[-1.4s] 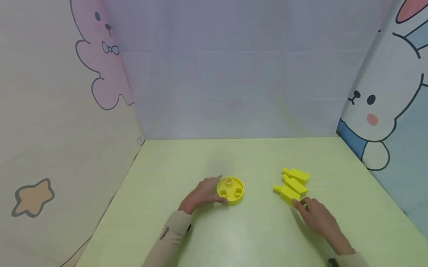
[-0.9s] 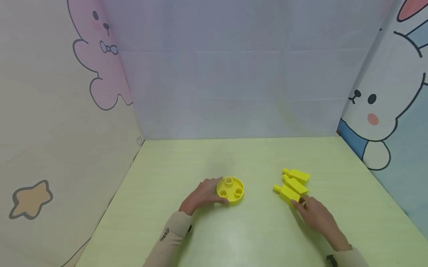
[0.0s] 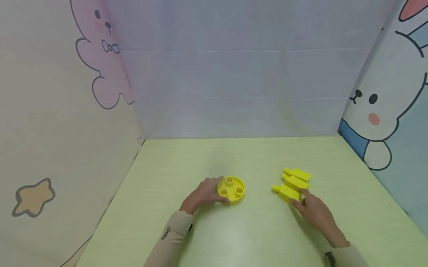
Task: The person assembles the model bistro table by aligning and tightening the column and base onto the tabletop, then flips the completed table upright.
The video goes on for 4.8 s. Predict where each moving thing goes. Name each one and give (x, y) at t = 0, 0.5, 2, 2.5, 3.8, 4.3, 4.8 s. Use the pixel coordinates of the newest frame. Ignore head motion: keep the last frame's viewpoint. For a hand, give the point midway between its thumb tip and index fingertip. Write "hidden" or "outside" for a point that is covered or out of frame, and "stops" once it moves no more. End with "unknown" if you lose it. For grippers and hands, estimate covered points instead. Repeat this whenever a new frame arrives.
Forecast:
yellow square leg with threaded tip: (287, 194) (284, 193) (243, 183) stops
right hand: (295, 195) (289, 198) (239, 184) (245, 183) (240, 182) stops

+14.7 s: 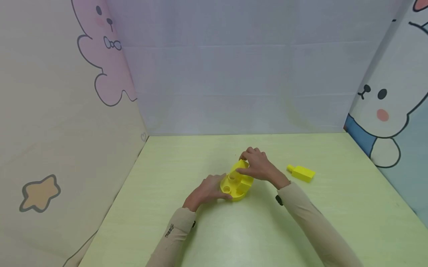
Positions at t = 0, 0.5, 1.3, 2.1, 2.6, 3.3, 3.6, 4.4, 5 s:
yellow square leg with threaded tip: (239, 169) (235, 168) (233, 169) (233, 169) (232, 171) (230, 172) (229, 170) (230, 169) (233, 168)
right hand: (238, 167) (232, 166) (233, 165) (234, 166) (232, 168) (228, 170) (228, 167) (229, 165) (233, 164)

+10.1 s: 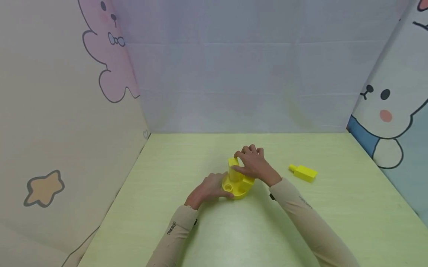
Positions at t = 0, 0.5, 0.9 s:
right hand: (233, 163) (234, 164) (262, 156)

